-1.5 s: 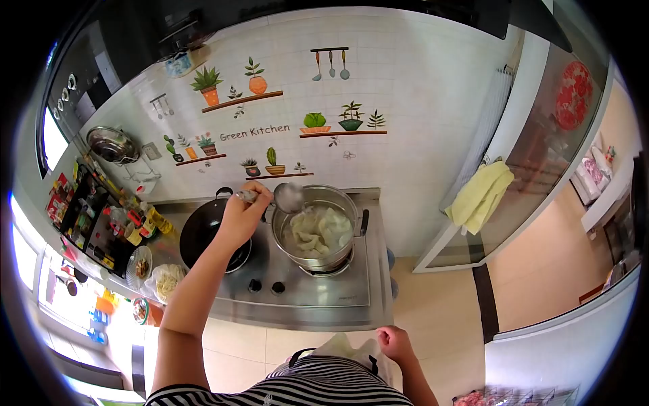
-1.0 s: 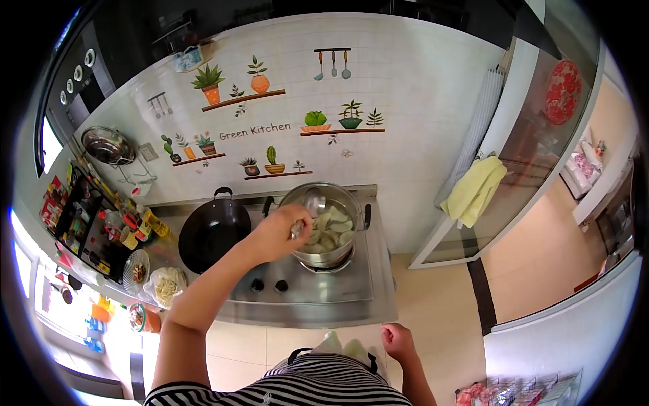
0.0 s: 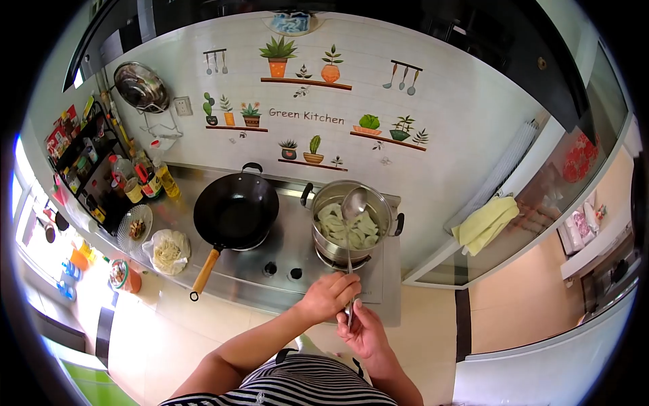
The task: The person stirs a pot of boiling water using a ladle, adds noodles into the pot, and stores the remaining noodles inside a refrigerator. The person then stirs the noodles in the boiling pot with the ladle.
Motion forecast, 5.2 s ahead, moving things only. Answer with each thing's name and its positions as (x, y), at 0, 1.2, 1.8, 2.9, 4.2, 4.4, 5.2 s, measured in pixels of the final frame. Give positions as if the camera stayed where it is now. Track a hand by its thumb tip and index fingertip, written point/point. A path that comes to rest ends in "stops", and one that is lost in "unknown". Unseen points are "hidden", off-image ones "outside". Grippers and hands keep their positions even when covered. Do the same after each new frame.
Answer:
long steel ladle: (348, 239) (390, 228) (385, 229) (388, 233) (349, 226) (361, 216) (394, 230)
left hand: (350, 298)/(357, 286) (278, 320)/(280, 310) (276, 323)/(278, 312) (284, 330)/(286, 319) (283, 335)/(286, 324) unknown
right hand: (359, 302)/(344, 306) (393, 287)/(394, 286) (391, 294)/(395, 287) (433, 272)/(428, 256) (375, 249)/(374, 237) (387, 244)/(393, 238) (415, 277)/(422, 265)

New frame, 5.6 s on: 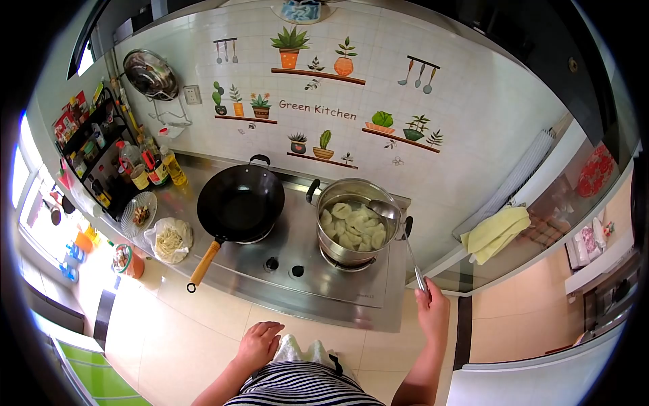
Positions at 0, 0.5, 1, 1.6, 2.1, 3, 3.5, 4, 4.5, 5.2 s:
long steel ladle: (404, 233) (403, 233) (402, 235) (400, 238) (398, 238) (394, 240) (392, 238) (384, 233) stops
right hand: (418, 291)/(425, 281) (417, 292)/(424, 282) (415, 293)/(423, 282) (415, 294)/(423, 284) (414, 295)/(422, 284) (413, 291)/(421, 277) (411, 279)/(417, 267) (403, 264)/(408, 253) (396, 262)/(400, 251) (406, 261)/(405, 248)

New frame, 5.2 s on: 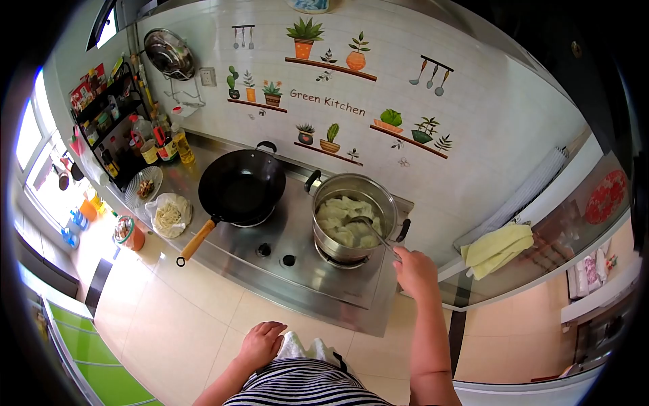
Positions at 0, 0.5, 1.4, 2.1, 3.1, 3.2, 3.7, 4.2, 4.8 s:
long steel ladle: (375, 232) (391, 236) (347, 234) (384, 217) (392, 237) (392, 236) (390, 236) (389, 236) (380, 242)
right hand: (397, 264)/(398, 251) (432, 260)/(429, 248) (371, 259)/(369, 250) (400, 264)/(404, 248) (403, 296)/(410, 281) (403, 296)/(409, 281) (402, 296)/(408, 282) (405, 295)/(410, 281) (423, 264)/(421, 254)

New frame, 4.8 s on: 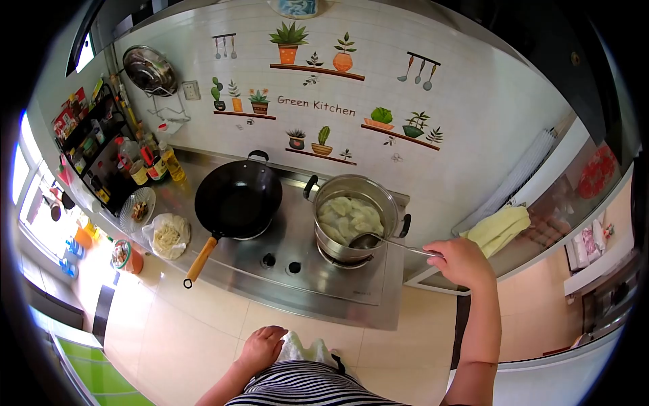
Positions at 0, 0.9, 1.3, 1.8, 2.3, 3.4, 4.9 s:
long steel ladle: (387, 242) (353, 218) (380, 207) (386, 243) (349, 225) (411, 213) (395, 263)
right hand: (431, 258)/(428, 248) (377, 241)/(377, 233) (413, 236)/(414, 223) (426, 253)/(423, 244) (377, 246)/(376, 237) (422, 276)/(424, 267) (386, 311)/(397, 304)

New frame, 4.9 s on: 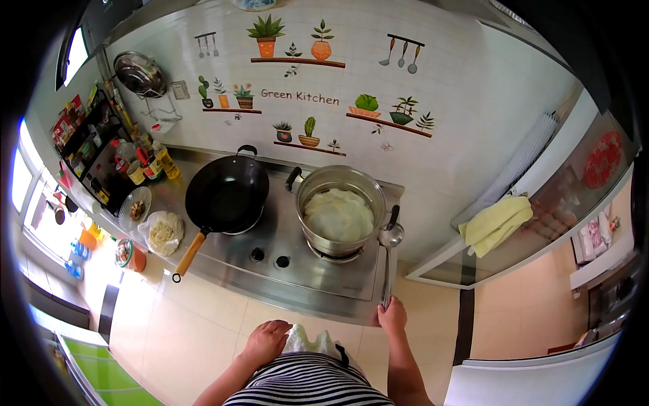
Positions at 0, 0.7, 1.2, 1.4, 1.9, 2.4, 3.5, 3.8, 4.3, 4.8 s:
long steel ladle: (388, 257) (383, 278) stops
handful of pale noodles: (162, 232) (162, 232) (162, 232) (162, 232) (163, 236) (173, 239) (146, 222) (153, 207) (145, 203) (229, 177)
left hand: (287, 338)/(291, 328) (279, 343)/(282, 332) (210, 324)/(212, 316) (163, 302)/(165, 296) (136, 305)/(137, 299) (133, 300)/(134, 296) (148, 244)/(154, 240) (155, 237)/(152, 226) (145, 223)/(155, 218) (204, 192)/(226, 197)
right hand: (379, 307)/(390, 300) (374, 295)/(372, 291) (264, 296)/(261, 293) (181, 271)/(180, 268) (154, 242)/(151, 236) (163, 240)/(158, 234) (139, 217)/(135, 205) (126, 203)/(122, 189) (111, 206)/(112, 186) (197, 179)/(204, 149)

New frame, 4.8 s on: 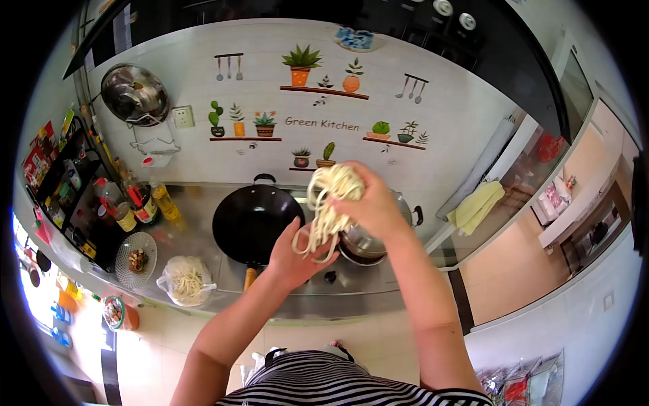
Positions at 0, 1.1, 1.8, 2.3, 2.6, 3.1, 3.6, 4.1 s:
handful of pale noodles: (331, 201) (375, 205) (365, 204) (374, 219) stops
left hand: (297, 219)/(323, 220) (300, 257)/(299, 245) (267, 293)/(270, 282) (267, 302)/(270, 293) (266, 302)/(268, 292) (261, 306)/(263, 296) (263, 306)/(269, 302) (284, 300)/(290, 298)
right hand: (329, 204)/(330, 174) (376, 199)/(378, 192) (377, 189)/(378, 185) (392, 207)/(393, 212) (382, 190)/(379, 187) (393, 209)/(388, 209) (430, 221)/(436, 229) (414, 291)/(421, 285)

